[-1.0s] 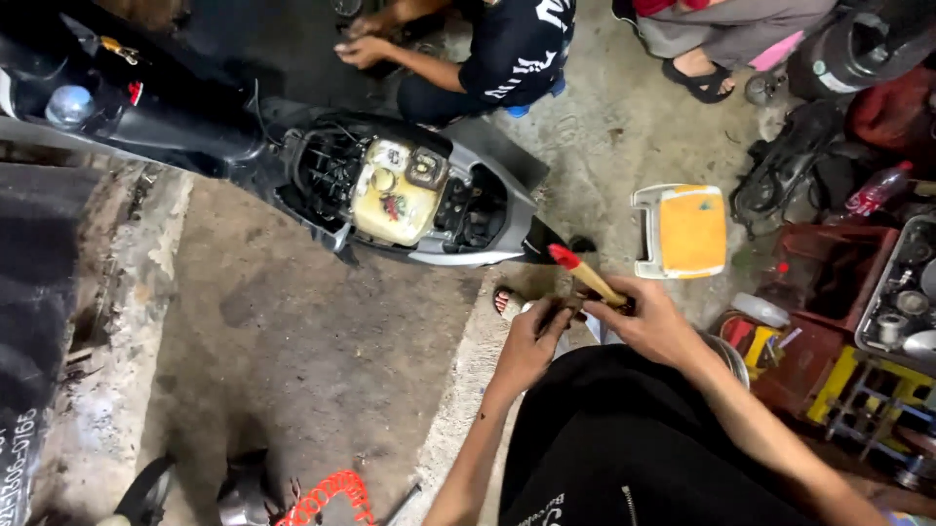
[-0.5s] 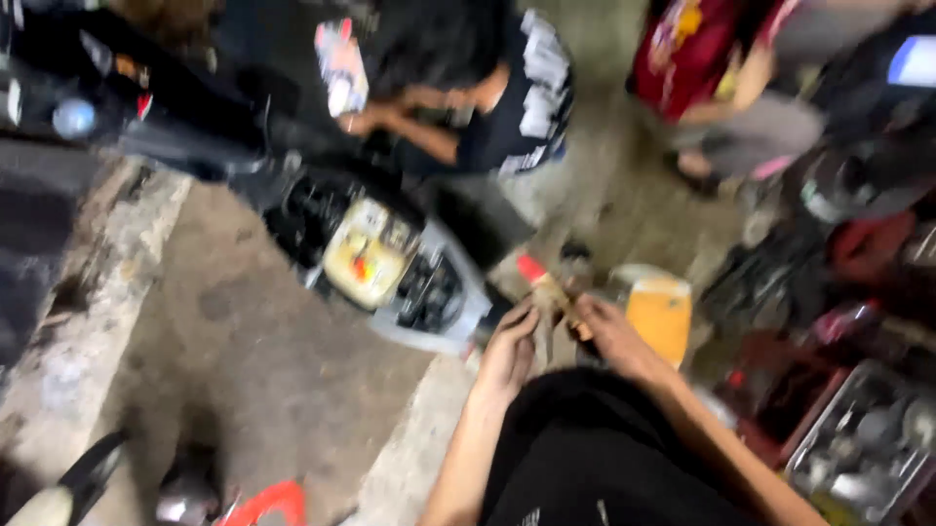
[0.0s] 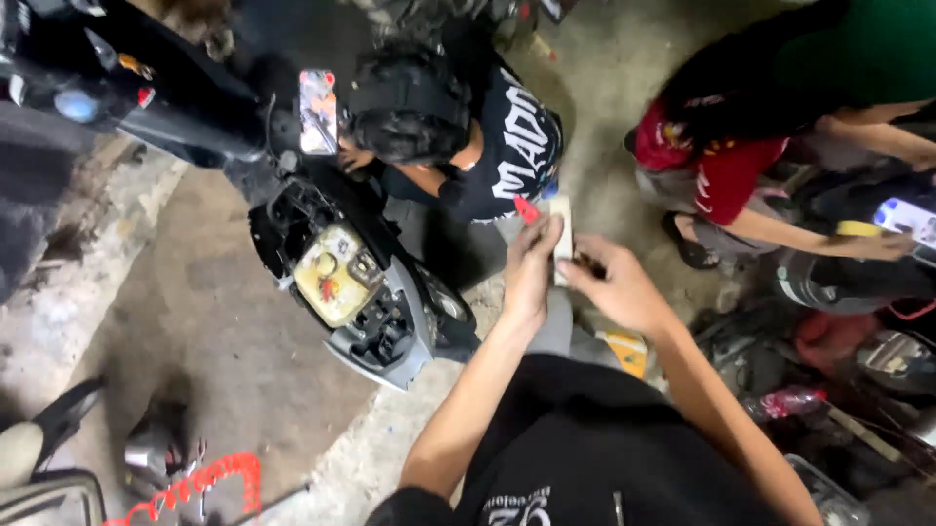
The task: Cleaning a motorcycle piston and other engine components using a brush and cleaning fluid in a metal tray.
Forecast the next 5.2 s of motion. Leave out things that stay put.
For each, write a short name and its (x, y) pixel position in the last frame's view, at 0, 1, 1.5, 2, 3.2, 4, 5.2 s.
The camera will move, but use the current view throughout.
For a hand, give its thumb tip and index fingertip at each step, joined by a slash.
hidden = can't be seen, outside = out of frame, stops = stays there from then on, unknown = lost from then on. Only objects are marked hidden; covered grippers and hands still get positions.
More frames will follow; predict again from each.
wooden brush with red tip: (532, 219) outside outside outside outside outside outside
pale rectangular sharpening stone: (562, 238) outside outside outside (452, 18) outside outside
left hand: (559, 215)/(554, 211) outside outside outside outside outside outside
right hand: (554, 266)/(557, 240) outside outside outside (459, 27)/(458, 35) outside outside

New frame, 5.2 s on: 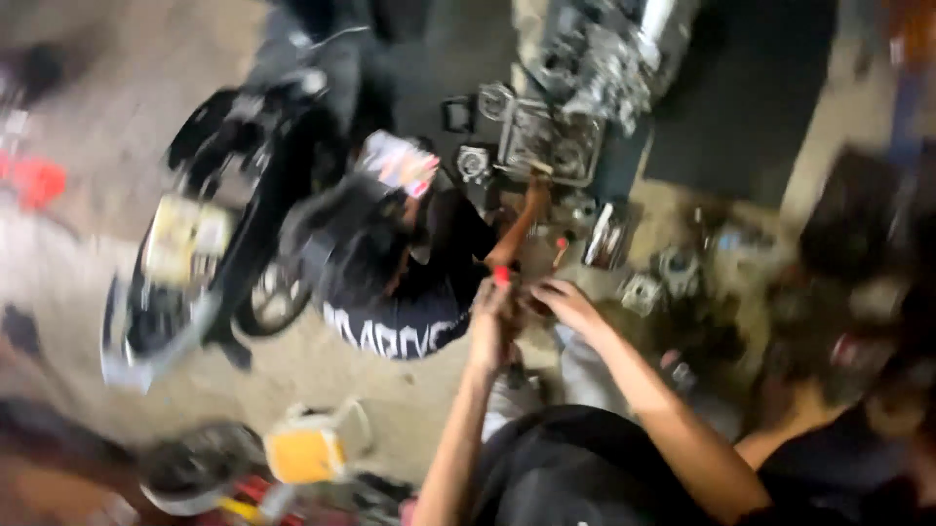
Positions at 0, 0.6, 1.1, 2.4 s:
wooden brush with red tip: (503, 289) outside outside outside
left hand: (504, 282)/(507, 278) outside outside outside
right hand: (520, 291)/(525, 283) (437, 466)/(438, 464) outside outside

